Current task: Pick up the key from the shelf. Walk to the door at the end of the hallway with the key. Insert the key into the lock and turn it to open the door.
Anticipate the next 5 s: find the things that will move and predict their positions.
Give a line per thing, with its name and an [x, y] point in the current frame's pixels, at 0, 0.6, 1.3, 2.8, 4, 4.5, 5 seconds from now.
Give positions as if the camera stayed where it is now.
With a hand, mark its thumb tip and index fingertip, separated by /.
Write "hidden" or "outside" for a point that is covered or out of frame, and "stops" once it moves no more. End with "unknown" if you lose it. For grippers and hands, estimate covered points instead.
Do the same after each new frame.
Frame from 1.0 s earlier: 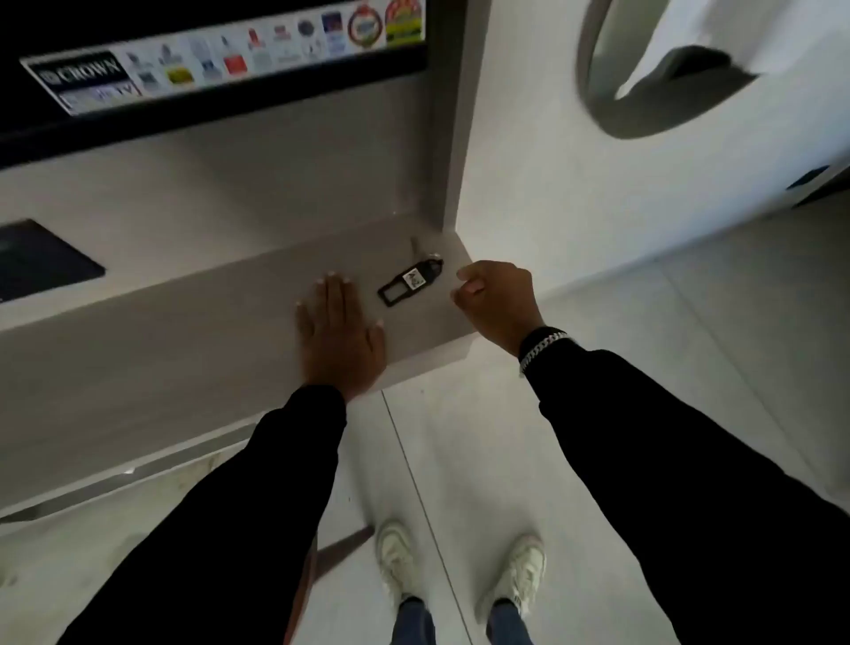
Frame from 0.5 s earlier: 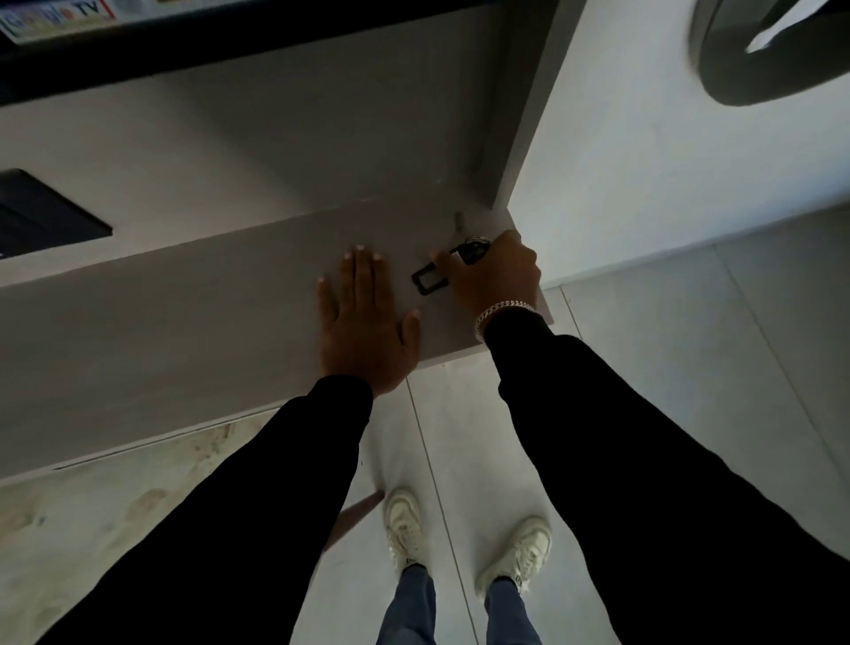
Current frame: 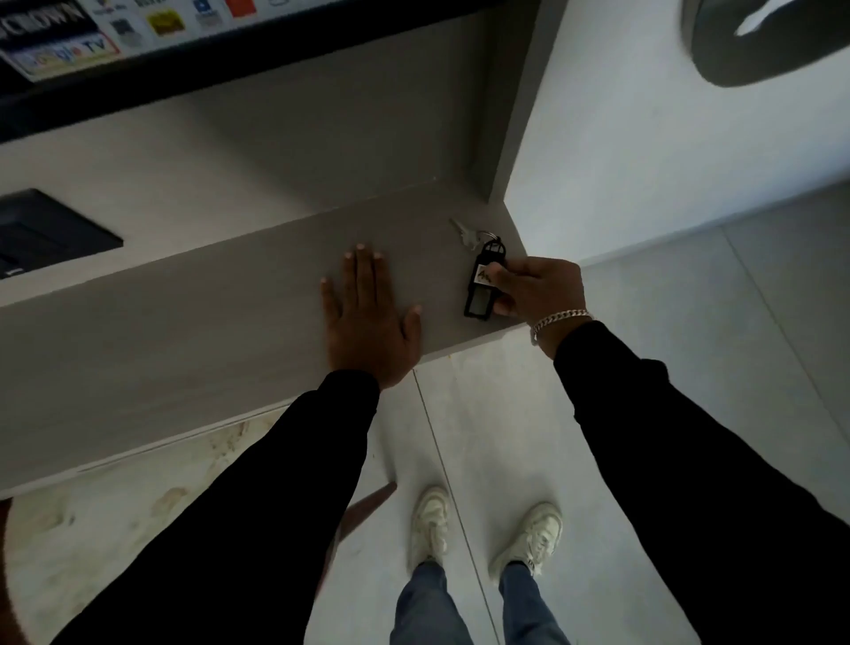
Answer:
key with black numbered fob: [485, 275] [625, 398] outside outside outside hidden hidden
left hand: [413, 307]/[374, 258] [452, 353]/[432, 298] outside outside outside unknown
right hand: [485, 270]/[492, 273] [641, 390]/[627, 382] outside outside outside unknown

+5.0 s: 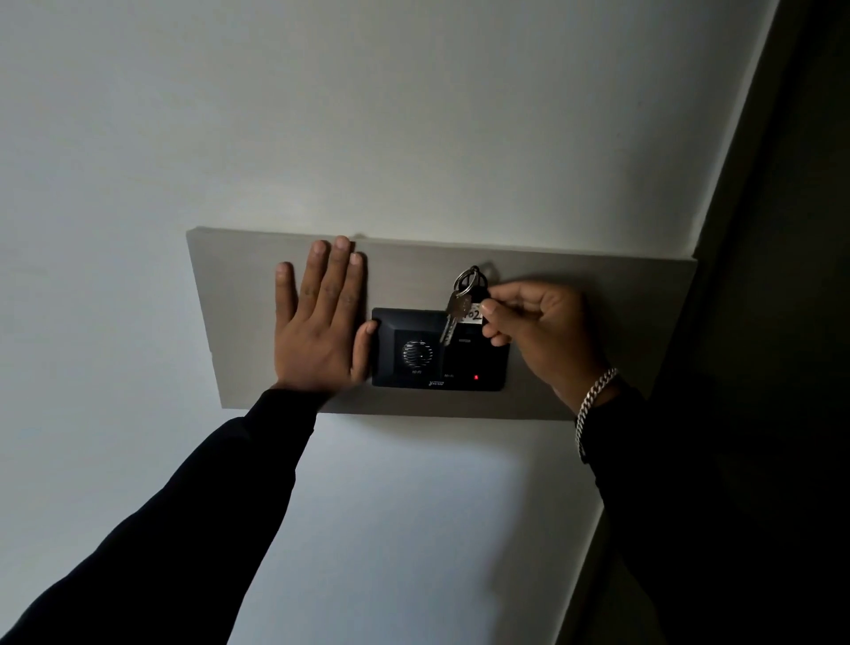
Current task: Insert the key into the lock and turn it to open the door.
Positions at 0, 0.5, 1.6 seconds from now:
left hand: [368, 312]/[351, 250] [358, 324]/[335, 262] [357, 324]/[335, 264]
right hand: [486, 304]/[484, 297] [488, 323]/[496, 283] [481, 279]/[467, 271]

